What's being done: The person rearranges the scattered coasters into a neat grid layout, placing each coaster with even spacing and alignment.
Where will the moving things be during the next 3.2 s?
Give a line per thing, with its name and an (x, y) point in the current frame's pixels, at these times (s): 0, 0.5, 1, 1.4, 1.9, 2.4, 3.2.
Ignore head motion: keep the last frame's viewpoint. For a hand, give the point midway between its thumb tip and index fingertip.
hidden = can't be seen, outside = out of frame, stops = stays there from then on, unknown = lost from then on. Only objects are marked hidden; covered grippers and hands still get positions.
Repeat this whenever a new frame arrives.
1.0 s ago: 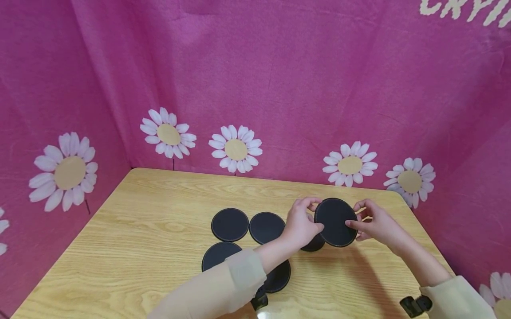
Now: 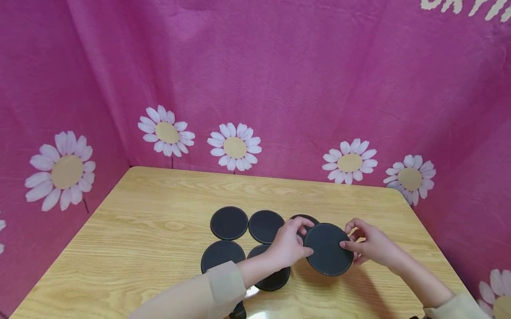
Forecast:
round black coaster: (328, 249) (322, 262) (316, 269) (314, 269) stops
left hand: (314, 236) (307, 247) (301, 255) stops
right hand: (340, 236) (334, 248) (329, 255) (328, 256) (329, 259) stops

